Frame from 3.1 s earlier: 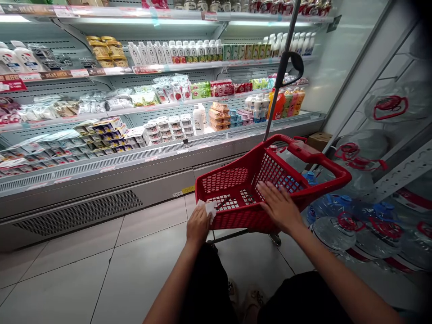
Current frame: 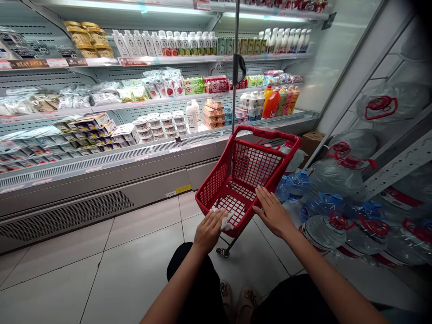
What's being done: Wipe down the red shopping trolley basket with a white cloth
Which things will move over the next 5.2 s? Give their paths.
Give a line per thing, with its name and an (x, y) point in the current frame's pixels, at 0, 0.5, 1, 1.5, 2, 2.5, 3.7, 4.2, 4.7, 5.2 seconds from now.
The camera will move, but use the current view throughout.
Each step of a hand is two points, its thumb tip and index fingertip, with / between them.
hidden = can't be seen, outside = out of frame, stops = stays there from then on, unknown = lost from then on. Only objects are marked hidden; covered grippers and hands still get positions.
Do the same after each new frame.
red shopping trolley: (240, 183) (236, 184) (240, 184) (239, 182) (237, 182) (237, 180) (231, 186) (232, 185) (230, 185) (229, 179)
white cloth: (221, 219) (217, 222) (233, 225) (236, 215) (263, 234) (248, 200) (208, 184) (208, 184) (240, 202) (237, 193)
left hand: (221, 225)/(229, 214) (215, 225)/(222, 215) (231, 235)/(239, 223) (239, 222)/(243, 218) (256, 241)/(267, 233) (243, 210)/(252, 200) (205, 190)/(210, 181) (205, 190)/(210, 180) (234, 209)/(241, 196) (236, 202)/(241, 190)
right hand: (252, 209)/(254, 189) (233, 255)/(231, 227) (238, 249)/(248, 221) (255, 239)/(257, 215) (279, 241)/(279, 219) (265, 231)/(277, 208) (264, 226)/(273, 204) (265, 227)/(274, 205) (255, 229)/(268, 207) (264, 227)/(273, 206)

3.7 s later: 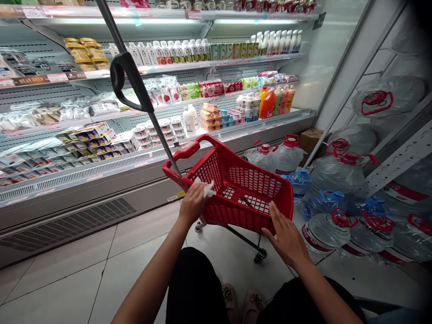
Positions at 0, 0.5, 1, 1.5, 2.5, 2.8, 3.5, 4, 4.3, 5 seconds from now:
red shopping trolley: (228, 189) (229, 188) (227, 187) (227, 182) (220, 175) (222, 175) (221, 176) (224, 177) stops
white cloth: (205, 188) (206, 188) (238, 204) (235, 195) (263, 215) (259, 215) (256, 209) (262, 212) (245, 216) (253, 211)
left hand: (202, 194)/(207, 184) (202, 193)/(208, 184) (232, 212)/(239, 199) (234, 204)/(238, 192) (264, 224)/(263, 207) unknown
right hand: (263, 228)/(271, 205) (264, 229)/(272, 206) (254, 231)/(265, 208) (263, 228)/(271, 207) (255, 222)/(260, 191) (258, 214)/(253, 195) (254, 227)/(249, 208) (266, 230)/(254, 211) (253, 236)/(237, 221) (261, 229)/(243, 213)

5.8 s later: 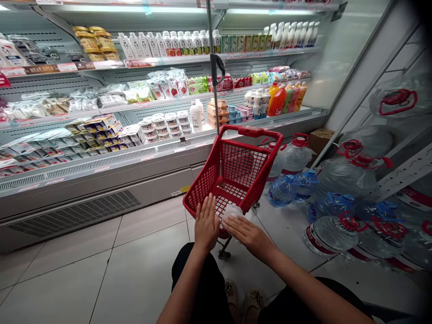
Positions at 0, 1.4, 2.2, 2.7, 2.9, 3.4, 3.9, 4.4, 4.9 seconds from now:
red shopping trolley: (230, 183) (239, 186) (235, 185) (235, 184) (233, 183) (232, 179) (228, 175) (232, 174) (238, 176)
white cloth: (232, 214) (283, 184) (284, 176) (288, 178) (279, 175) (257, 183) (224, 206) (250, 188) (251, 207)
left hand: (211, 214)/(211, 197) (244, 215)/(244, 196) (243, 213)/(241, 194) (242, 213)/(239, 194) (246, 211)/(240, 190) (220, 216)/(219, 196) (219, 218)/(216, 195) (221, 211)/(219, 190) (239, 215)/(237, 193)
right hand: (238, 230)/(224, 223) (292, 198)/(275, 185) (290, 189)/(276, 173) (297, 192)/(283, 179) (284, 190)/(272, 175) (263, 194)/(250, 182) (234, 218)/(216, 208) (261, 202)/(244, 187) (251, 223)/(243, 205)

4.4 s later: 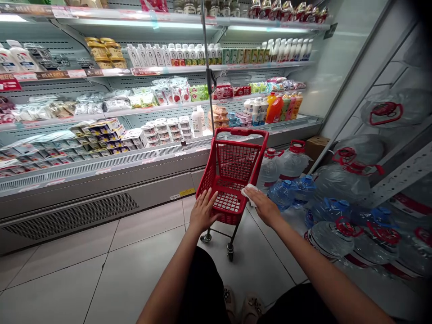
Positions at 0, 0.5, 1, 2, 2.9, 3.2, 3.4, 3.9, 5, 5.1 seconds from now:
red shopping trolley: (232, 177) (238, 179) (242, 178) (250, 183) (250, 190) (249, 187) (251, 187) (248, 188) stops
white cloth: (249, 192) (250, 210) (278, 211) (296, 230) (270, 203) (275, 203) (244, 192) (283, 205) (287, 205) (266, 199)
left hand: (221, 214)/(219, 193) (238, 217)/(237, 196) (242, 216)/(248, 196) (278, 238)/(289, 215) (242, 200)/(240, 183) (243, 197)/(237, 179) (247, 198)/(241, 177) (248, 203)/(243, 188) (251, 205)/(248, 190) (251, 206)/(251, 190)
right hand: (260, 205)/(244, 190) (251, 225)/(243, 207) (280, 225)/(272, 207) (291, 246)/(289, 224) (270, 216)/(264, 197) (272, 213)/(267, 195) (239, 206)/(233, 188) (284, 218)/(276, 199) (286, 218)/(280, 198) (268, 214)/(260, 194)

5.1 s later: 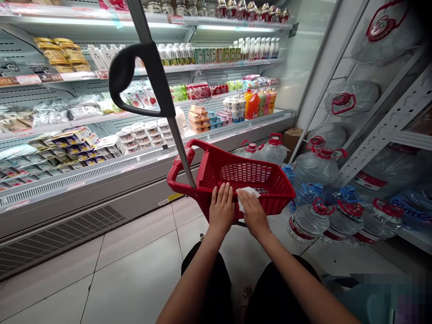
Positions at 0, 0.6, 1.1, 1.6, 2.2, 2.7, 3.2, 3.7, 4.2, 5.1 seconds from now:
white cloth: (246, 194) (281, 201) (272, 202) (268, 201) (268, 214) (280, 207) (253, 214) (251, 213) (247, 210) (225, 207)
left hand: (233, 202)/(232, 187) (230, 204)/(234, 188) (230, 207)/(238, 190) (236, 207)/(241, 187) (240, 202)/(238, 186) (241, 207)/(234, 193) (232, 206)/(224, 188) (222, 200)/(217, 185) (214, 206)/(208, 189) (222, 210)/(211, 192)
right hand: (250, 208)/(240, 190) (283, 211)/(274, 193) (282, 216)/(269, 199) (269, 213)/(261, 194) (275, 226)/(264, 209) (291, 222)/(277, 208) (265, 228)/(249, 215) (262, 227)/(246, 212) (258, 217)/(242, 210) (233, 217)/(219, 208)

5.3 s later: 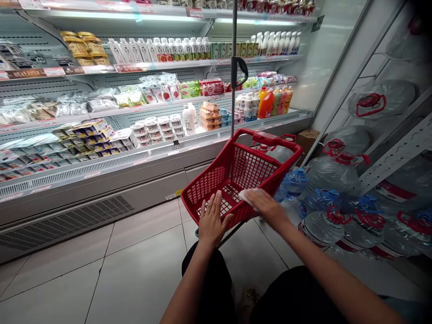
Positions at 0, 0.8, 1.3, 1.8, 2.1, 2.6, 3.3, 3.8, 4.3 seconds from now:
red shopping trolley: (233, 184) (232, 185) (231, 185) (233, 185) (234, 184) (236, 183) (229, 177) stops
white cloth: (247, 195) (287, 172) (288, 170) (271, 182) (266, 185) (281, 172) (244, 206) (252, 193) (258, 176)
left hand: (232, 213)/(223, 193) (242, 214)/(238, 193) (241, 213)/(236, 192) (244, 213)/(242, 193) (249, 213)/(247, 193) (261, 215)/(252, 193) (250, 213)/(241, 190) (253, 204)/(244, 184) (237, 212)/(230, 194)
right hand: (260, 204)/(246, 194) (298, 185)/(284, 170) (297, 182)/(283, 168) (284, 194)/(269, 181) (275, 197)/(266, 183) (289, 185)/(279, 169) (249, 217)/(237, 206) (256, 207)/(243, 196) (262, 189)/(257, 173)

